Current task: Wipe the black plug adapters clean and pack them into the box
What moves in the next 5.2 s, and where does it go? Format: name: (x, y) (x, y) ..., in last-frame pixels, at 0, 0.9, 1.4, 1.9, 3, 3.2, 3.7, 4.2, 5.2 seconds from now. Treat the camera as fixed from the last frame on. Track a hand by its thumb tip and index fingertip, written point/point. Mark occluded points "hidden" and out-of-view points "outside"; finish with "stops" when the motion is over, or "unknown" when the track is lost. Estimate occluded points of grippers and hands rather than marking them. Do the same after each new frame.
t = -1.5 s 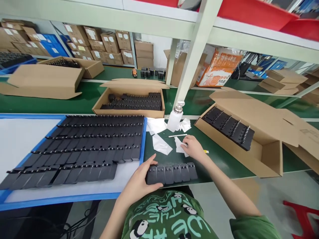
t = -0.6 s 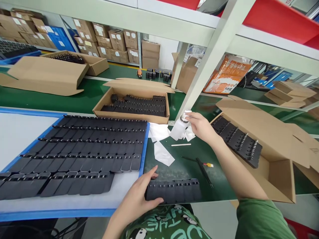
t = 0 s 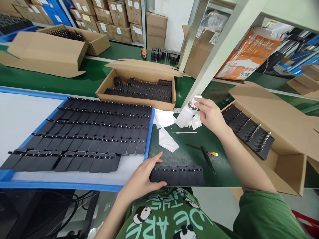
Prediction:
white wiping cloth: (196, 101) (197, 99) (196, 100) (196, 99) (195, 99) (210, 105) (192, 176) (161, 183) (153, 165)
left hand: (162, 181)/(162, 153) (163, 185)/(162, 153) (161, 182)/(160, 152) (164, 181)/(161, 152) (163, 183)/(160, 153) (159, 187)/(158, 156) (157, 181)/(158, 162) (153, 176)/(157, 163) (190, 202)/(203, 192)
right hand: (201, 108)/(190, 105) (201, 107)/(189, 104) (200, 106)/(189, 105) (201, 103)/(189, 104) (199, 106)/(188, 106) (215, 112)/(203, 110) (194, 189)/(186, 178) (173, 192)/(163, 186) (157, 163)/(153, 170)

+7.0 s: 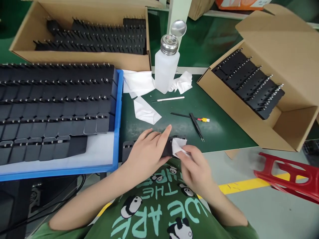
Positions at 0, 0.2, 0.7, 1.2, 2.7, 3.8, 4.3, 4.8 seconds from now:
white wiping cloth: (178, 146) (174, 143) (174, 144) (179, 147) (147, 169) (133, 186) (210, 148) (129, 159)
three black plug adapters: (129, 150) (129, 150) (129, 150) (129, 150) (129, 150) (137, 153) (83, 165) hidden
left hand: (167, 154)/(171, 128) (165, 151)/(171, 129) (166, 151)/(172, 127) (134, 161)/(128, 128) (136, 156)/(141, 132) (140, 160)/(142, 135) (29, 172)/(102, 137) unknown
right hand: (187, 154)/(177, 150) (178, 154)/(170, 147) (182, 159)/(172, 157) (179, 158)/(171, 155) (150, 177)/(149, 180) (138, 196)/(136, 194) (220, 166)/(228, 168) (146, 168)/(130, 164)

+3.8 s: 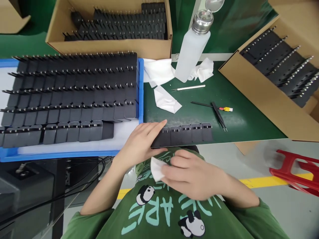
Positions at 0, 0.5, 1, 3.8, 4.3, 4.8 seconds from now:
white wiping cloth: (158, 169) (241, 134) (158, 142) (202, 109) stops
three black plug adapters: (162, 137) (132, 138) hidden hidden hidden hidden
three black plug adapters: (186, 135) (186, 135) (186, 135) (162, 123) (161, 118) hidden
left hand: (164, 145)/(167, 121) (98, 137)/(138, 118) unknown
right hand: (171, 174)/(168, 173) (261, 148)/(285, 145) (195, 141)/(175, 139) unknown

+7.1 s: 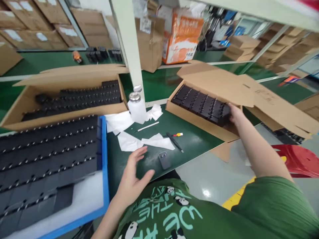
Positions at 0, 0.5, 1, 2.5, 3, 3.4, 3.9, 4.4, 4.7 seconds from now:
single black plug adapter: (164, 161) (149, 156) (136, 159) (188, 99) hidden hidden hidden hidden hidden
row of black plug adapters: (32, 211) (32, 211) (32, 211) (32, 211) (32, 211) (16, 226) (14, 224) (14, 230) (12, 233)
left hand: (152, 168)/(144, 150) (134, 154)/(153, 145) (121, 149)/(145, 150) (110, 173)/(97, 151) outside outside outside outside outside

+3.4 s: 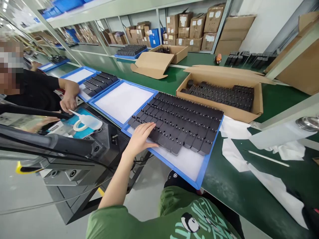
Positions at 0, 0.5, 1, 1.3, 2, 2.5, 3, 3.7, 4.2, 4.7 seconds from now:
white wiping cloth: (280, 193) (280, 193) (280, 193) (280, 193) (280, 193) (280, 193) (280, 193) (280, 193) (262, 173) outside
row of black plug adapters: (162, 139) (160, 137) (160, 140) (160, 141) (157, 143) (252, 204) (255, 201) (253, 198) stops
black tweezers: (302, 212) (302, 212) (302, 212) (302, 212) (302, 212) (302, 212) (302, 212) (299, 208) (309, 207) outside
left hand: (160, 145)/(157, 125) (157, 144)/(157, 127) (157, 144)/(157, 131) (158, 146)/(162, 130) (160, 149)/(160, 137) (256, 214)/(246, 186) (236, 203)/(242, 171) (236, 198)/(235, 161) (227, 178)/(232, 160) (224, 175)/(229, 160)

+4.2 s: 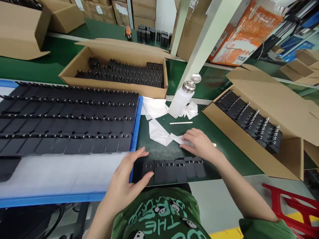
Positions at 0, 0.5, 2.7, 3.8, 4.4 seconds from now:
white wiping cloth: (179, 139) (201, 101) (172, 150) (176, 158) (186, 157)
left hand: (147, 170)/(144, 150) (144, 169)/(142, 151) (170, 219)/(181, 205) (168, 193)/(188, 181) (198, 198)/(214, 186)
right hand: (180, 146)/(185, 144) (204, 90)/(204, 89) (173, 150)/(162, 156) (184, 152)/(181, 162) (197, 150)/(192, 158)

